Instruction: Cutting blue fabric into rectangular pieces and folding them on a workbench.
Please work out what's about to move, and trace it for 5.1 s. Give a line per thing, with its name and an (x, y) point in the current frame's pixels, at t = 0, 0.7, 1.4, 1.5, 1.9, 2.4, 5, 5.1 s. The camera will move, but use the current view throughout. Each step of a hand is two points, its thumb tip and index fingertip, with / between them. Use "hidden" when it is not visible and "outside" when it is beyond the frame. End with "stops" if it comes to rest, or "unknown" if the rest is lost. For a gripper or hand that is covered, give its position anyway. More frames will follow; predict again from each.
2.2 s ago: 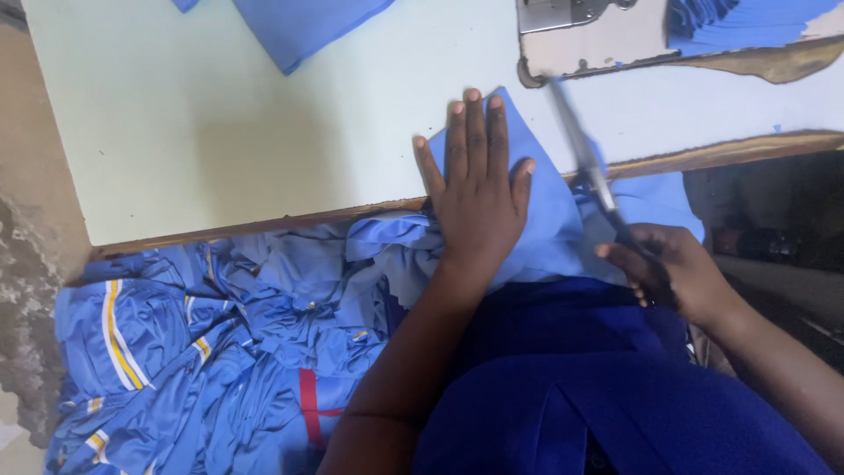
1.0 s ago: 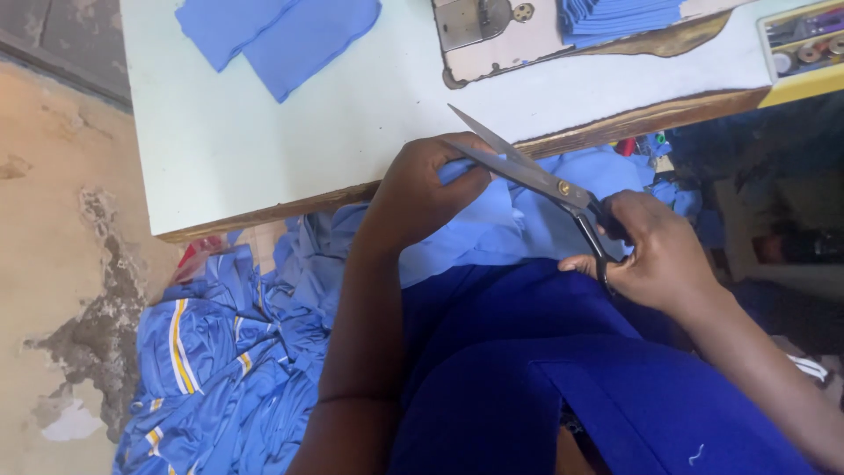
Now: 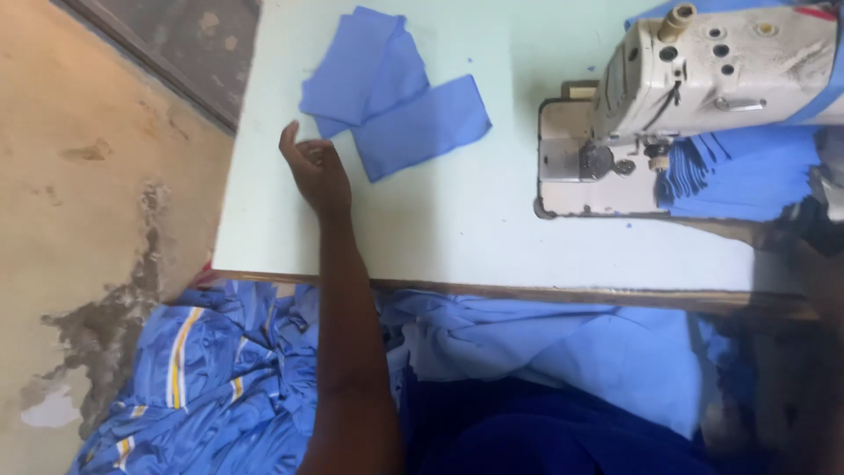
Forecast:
black-handled tailor's scissors: (800, 261) (797, 215) stops
light blue fabric strip: hidden hidden (618, 395) (610, 410) (683, 407) (634, 406) (610, 307) (592, 280)
left hand: (321, 142)/(294, 121) (531, 289)/(539, 284) (486, 315)/(492, 280) (539, 368)/(553, 313) (604, 413)/(661, 393) (600, 397)/(634, 379) (389, 255)/(418, 236) (364, 231)/(372, 239)

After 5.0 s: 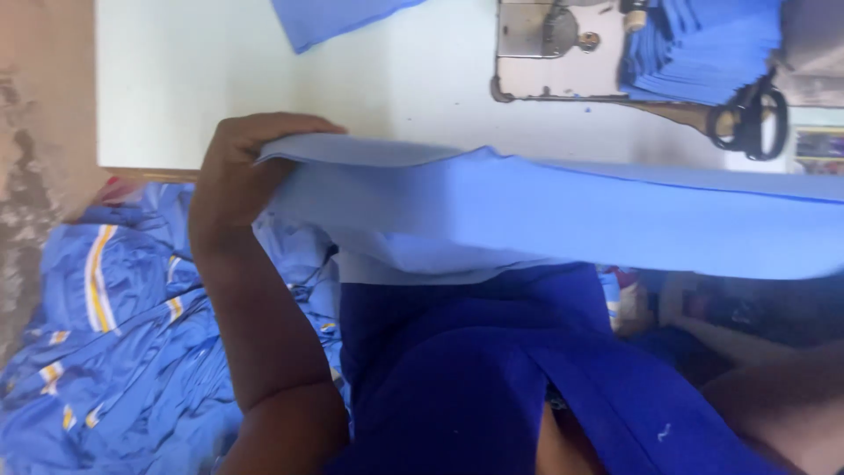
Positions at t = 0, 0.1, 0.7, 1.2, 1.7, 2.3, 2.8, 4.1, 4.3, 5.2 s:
light blue fabric strip: (554, 211) (537, 188) (512, 154) (496, 157) (563, 211) (420, 60) (411, 71) (409, 59) (411, 58) (449, 148)
left hand: (306, 154)/(340, 129) (272, 125)/(285, 135) (457, 164)/(437, 172) (493, 197)/(497, 187) (460, 167)/(481, 171) (278, 87)/(270, 70) (317, 142)/(354, 128) (359, 107)/(348, 60) (360, 109)/(348, 60) (481, 149)/(471, 111)

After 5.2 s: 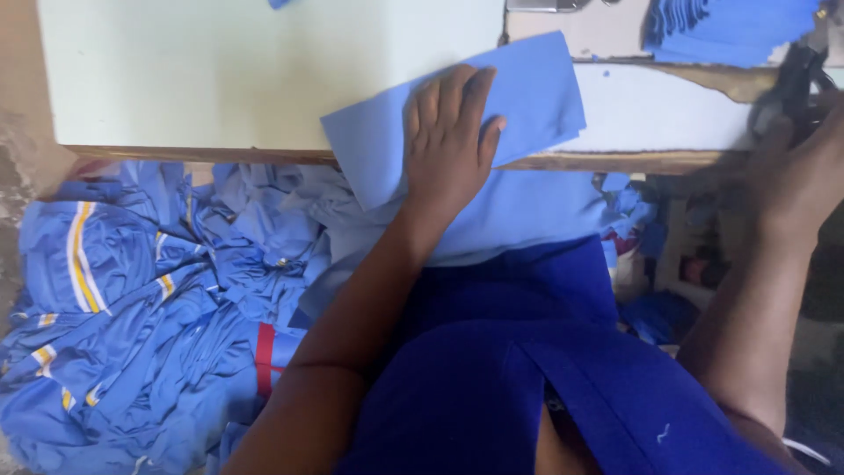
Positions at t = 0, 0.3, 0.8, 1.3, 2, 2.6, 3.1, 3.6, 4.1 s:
black-handled tailor's scissors: (798, 79) (779, 169) (550, 215) (545, 187) (692, 250) (581, 201) (571, 207) (612, 153) (641, 92)
light blue fabric strip: (462, 116) (461, 126) (453, 128) (454, 118) (436, 135) (481, 148) (473, 217) outside hidden
left hand: (498, 117)/(488, 72) (499, 119)/(487, 78) (506, 121)/(487, 75) (513, 120)/(493, 71) (408, 78)/(416, 67) (437, 122)/(448, 107) (504, 175)/(509, 174) outside (327, 100)/(326, 90)
right hand: (789, 125)/(817, 107) (727, 232)/(744, 219) (569, 287)/(559, 285) (554, 254)/(557, 273) (687, 293)/(621, 288) (555, 278)/(609, 252) (558, 256)/(599, 259) (596, 218)/(632, 236) (621, 126)/(657, 118)

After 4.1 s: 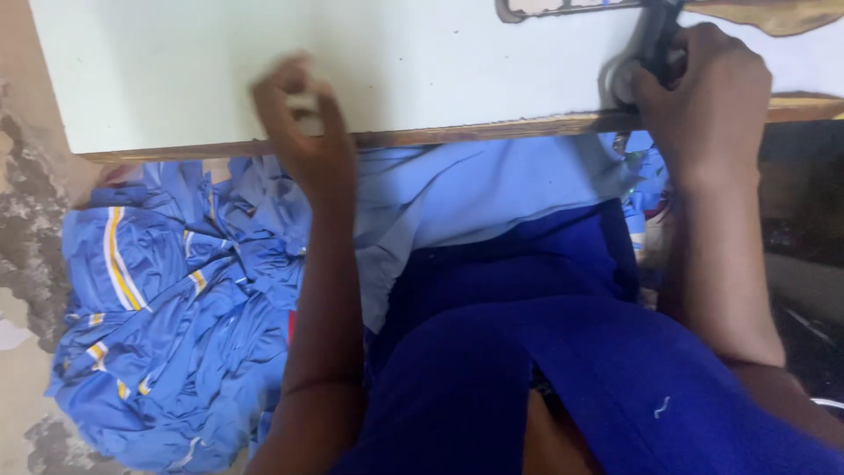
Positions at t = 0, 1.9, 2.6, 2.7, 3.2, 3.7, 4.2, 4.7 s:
black-handled tailor's scissors: (658, 34) hidden outside stops
light blue fabric strip: hidden (530, 90) (497, 108) (497, 109) (515, 127) (598, 140) (381, 11) (390, 18)
left hand: (316, 81)/(313, 71) (242, 74)/(233, 84) (481, 153)/(478, 149) (487, 156)/(484, 150) (455, 115)/(504, 92) (408, 137)/(409, 119) (289, 114)/(316, 93) (381, 99)/(344, 46)

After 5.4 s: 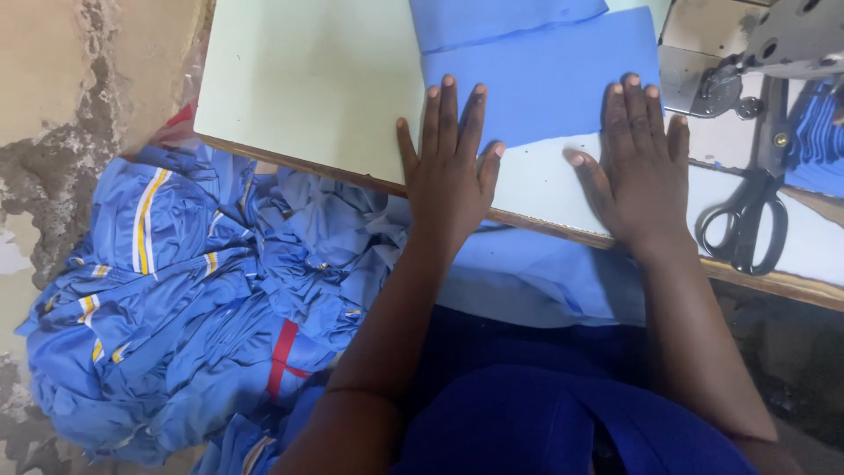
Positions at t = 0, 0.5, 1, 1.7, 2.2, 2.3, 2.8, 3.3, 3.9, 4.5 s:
black-handled tailor's scissors: (770, 158) (760, 161) (758, 144) (643, 319) (635, 302) (632, 274) (765, 339) (704, 281) (680, 287) (716, 301)
light blue fabric strip: (543, 82) (557, 81) (546, 164) (547, 191) (550, 184) (548, 183) (539, 179) (563, 192) (617, 315) (531, 28)
left hand: (500, 143)/(481, 90) (537, 98)/(535, 81) (603, 168)/(607, 136) (613, 195)/(608, 159) (625, 199)/(617, 160) (625, 198)/(618, 155) (616, 234)/(631, 211) (521, 126)/(493, 134) (650, 271)/(667, 267) outside
right hand: (578, 154)/(617, 89) (730, 250)/(759, 228) (726, 230)/(766, 232) (673, 397)/(639, 388) (631, 348)/(641, 369) (640, 328)/(626, 343) (735, 363)/(689, 369) (661, 363)/(667, 368) (656, 375)/(738, 366) (704, 352)/(724, 377)

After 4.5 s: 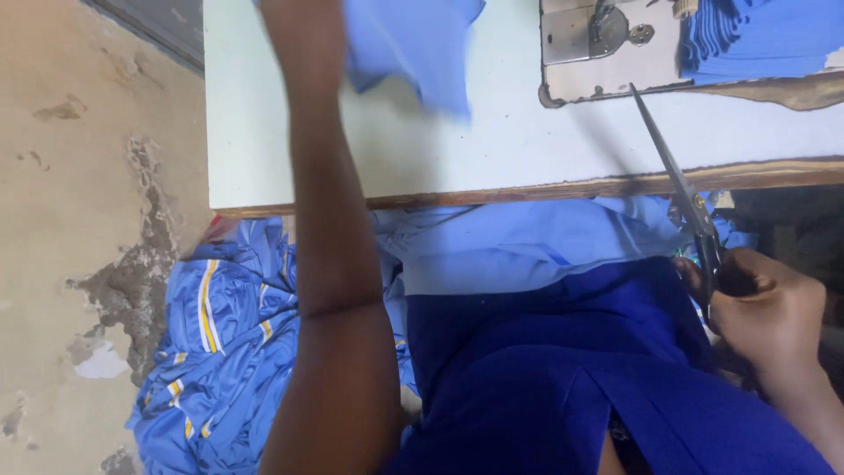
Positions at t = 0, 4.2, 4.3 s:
black-handled tailor's scissors: (696, 218) (618, 97) (618, 97)
left hand: (354, 4)/outside (393, 163)/(394, 166) (396, 165)/(396, 164)
right hand: (684, 264)/(715, 284) (843, 72)/outside (843, 72)/outside

